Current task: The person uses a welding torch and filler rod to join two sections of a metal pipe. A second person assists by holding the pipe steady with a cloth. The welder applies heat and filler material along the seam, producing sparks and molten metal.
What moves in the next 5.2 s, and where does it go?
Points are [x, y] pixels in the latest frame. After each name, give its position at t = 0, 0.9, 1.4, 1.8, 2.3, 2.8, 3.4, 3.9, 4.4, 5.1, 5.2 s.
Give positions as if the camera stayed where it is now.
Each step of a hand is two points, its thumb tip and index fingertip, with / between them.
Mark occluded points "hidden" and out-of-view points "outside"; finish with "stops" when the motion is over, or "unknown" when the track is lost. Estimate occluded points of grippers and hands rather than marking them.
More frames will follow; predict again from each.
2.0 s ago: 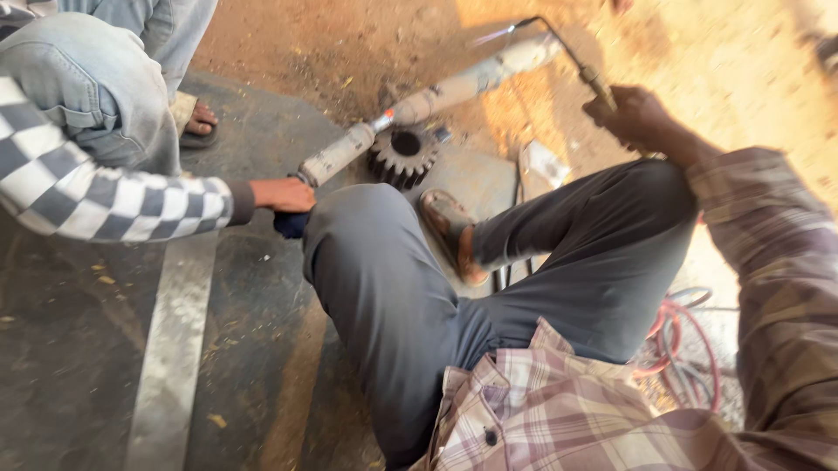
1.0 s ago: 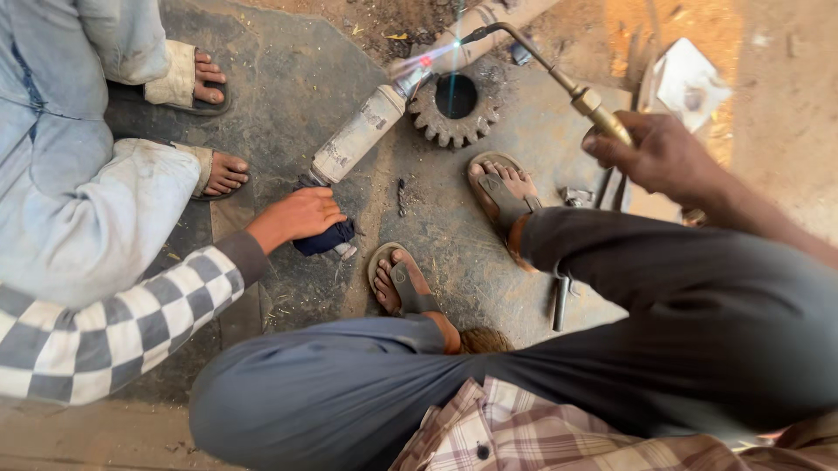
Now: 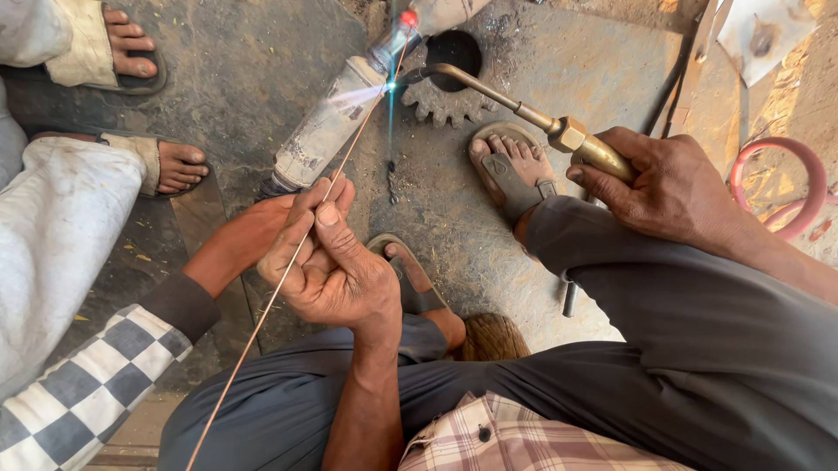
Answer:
brass gas welding torch: [566, 135] [564, 137] [562, 136] [575, 96] [554, 86] [553, 85] stops
thin copper filler rod: [296, 254] [290, 261] [292, 257] [294, 255] [318, 264] [321, 261] [319, 261] [316, 262] [320, 260] stops
left hand: [325, 214]/[306, 216] [325, 215]/[306, 221] [327, 216]/[309, 222] [330, 213]/[312, 218] [365, 195]/[344, 201] [365, 191]/[348, 200] [361, 198]/[341, 207] stops
right hand: [578, 179]/[586, 161] [576, 180]/[587, 159] [575, 179]/[586, 162] [582, 144]/[603, 140] [563, 131]/[587, 121] [560, 126]/[584, 117] stops

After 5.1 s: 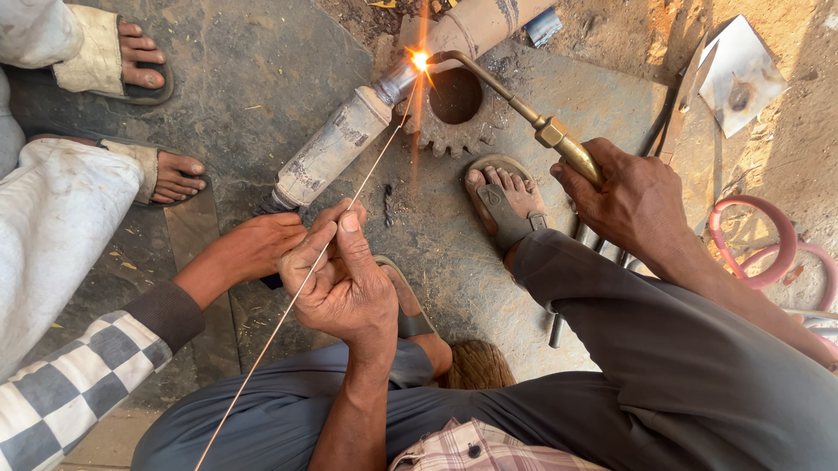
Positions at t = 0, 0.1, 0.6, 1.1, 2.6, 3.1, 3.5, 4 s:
left hand: [353, 223]/[335, 230] [351, 223]/[333, 230] [352, 221]/[331, 229] [358, 218]/[336, 223] [355, 214]/[340, 219] [355, 210]/[340, 214] stops

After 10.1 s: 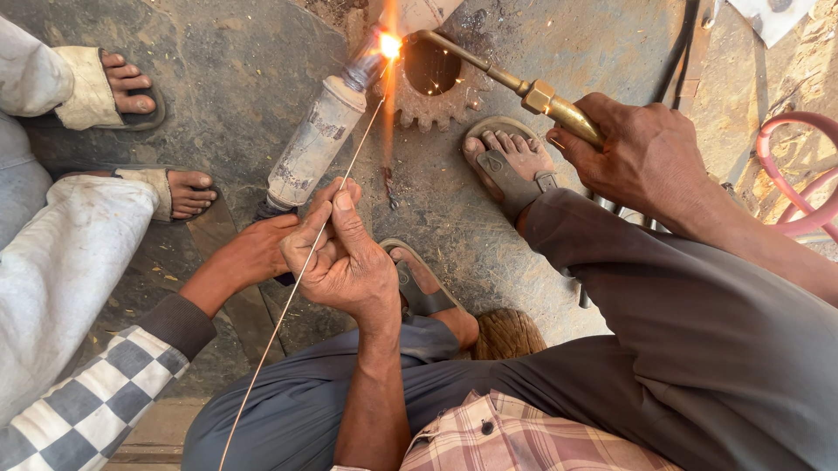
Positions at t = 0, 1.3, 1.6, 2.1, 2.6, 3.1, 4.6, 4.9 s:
brass gas welding torch: [537, 97] [532, 102] [531, 104] [534, 103] [535, 109] [544, 104] [553, 95] [557, 74]
thin copper filler rod: [300, 279] [297, 279] [301, 281] [305, 282] [309, 283] [312, 281] [333, 286] [342, 276]
left hand: [344, 205]/[330, 203] [347, 201]/[332, 208] [352, 201]/[337, 206] [353, 204]/[339, 207] [358, 202]/[346, 206] [361, 202]/[348, 209] [367, 207]/[350, 212] [373, 211]/[358, 218]
right hand: [556, 140]/[579, 124] [547, 146]/[571, 130] [548, 149]/[570, 129] [550, 148]/[574, 132] [551, 151]/[575, 137] [554, 145]/[573, 130] [567, 132]/[603, 125] [569, 112]/[582, 80]

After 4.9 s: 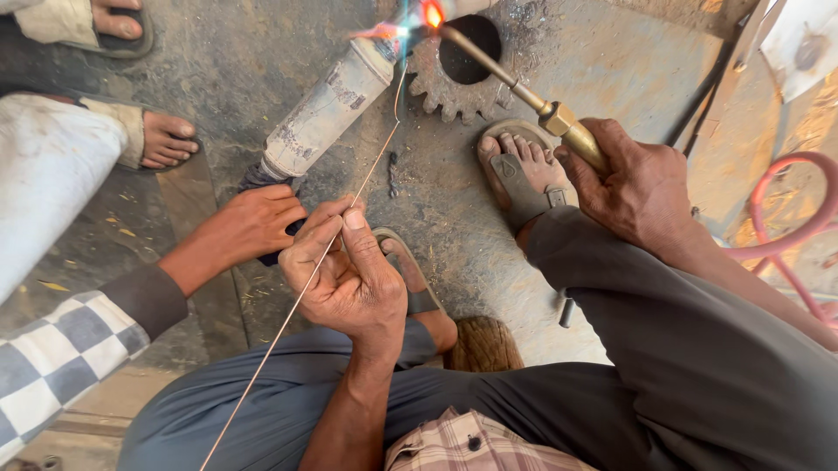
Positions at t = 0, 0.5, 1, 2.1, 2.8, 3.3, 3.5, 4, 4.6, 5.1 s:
brass gas welding torch: [557, 119] [557, 128] [602, 107] [566, 151] [569, 144] [563, 158] [565, 157] [568, 154] [568, 154] [568, 143]
thin copper filler rod: [306, 285] [309, 285] [300, 283] [281, 254] [296, 246] [287, 254] [284, 251] [287, 245] [283, 244] [279, 229]
left hand: [355, 217]/[337, 222] [365, 211]/[344, 214] [351, 215]/[333, 215] [332, 199]/[310, 202] [338, 201]/[317, 203] [347, 195]/[329, 198] [351, 189]/[332, 192] [350, 187]/[330, 190] [349, 184]/[329, 189] [335, 183]/[313, 180]
right hand: [558, 158]/[577, 131] [564, 163]/[582, 143] [590, 143]/[608, 131] [569, 183]/[584, 164] [571, 178]/[584, 159] [561, 188]/[578, 169] [562, 188]/[578, 172] [565, 185]/[582, 166] [566, 185]/[579, 169] [568, 175]/[583, 157]

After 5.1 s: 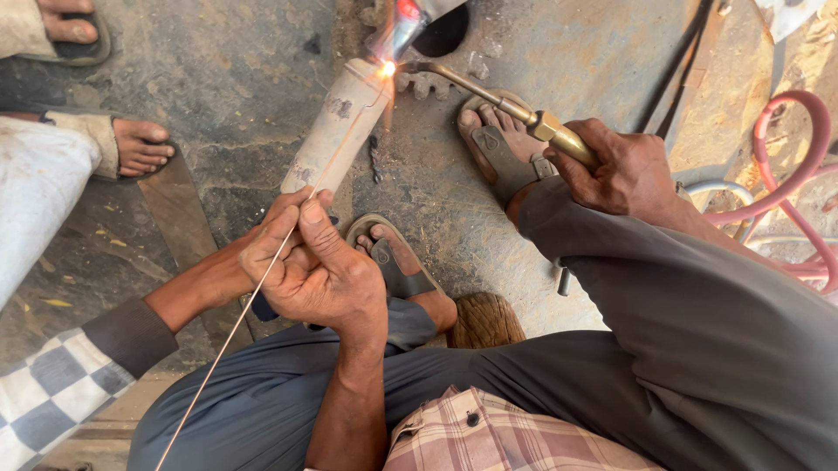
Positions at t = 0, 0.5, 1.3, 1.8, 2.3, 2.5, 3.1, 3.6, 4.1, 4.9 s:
brass gas welding torch: [545, 126] [544, 127] [538, 132] [536, 137] [533, 140] [533, 139] [535, 140] [539, 144] stops
thin copper filler rod: [271, 264] [271, 270] [270, 272] [273, 280] [272, 286] [274, 287] [277, 294] [280, 298] [283, 300] [289, 297]
left hand: [314, 213]/[295, 214] [314, 223]/[292, 223] [316, 219]/[295, 211] [322, 222]/[299, 223] [325, 217]/[305, 222] [325, 218]/[308, 222] [324, 224]/[305, 229] [333, 223]/[314, 226] [335, 220]/[318, 224] [343, 216]/[326, 220]
right hand: [551, 158]/[563, 137] [554, 161]/[562, 137] [545, 167]/[556, 145] [542, 170]/[555, 152] [540, 174]/[552, 158] [541, 176]/[552, 158] stops

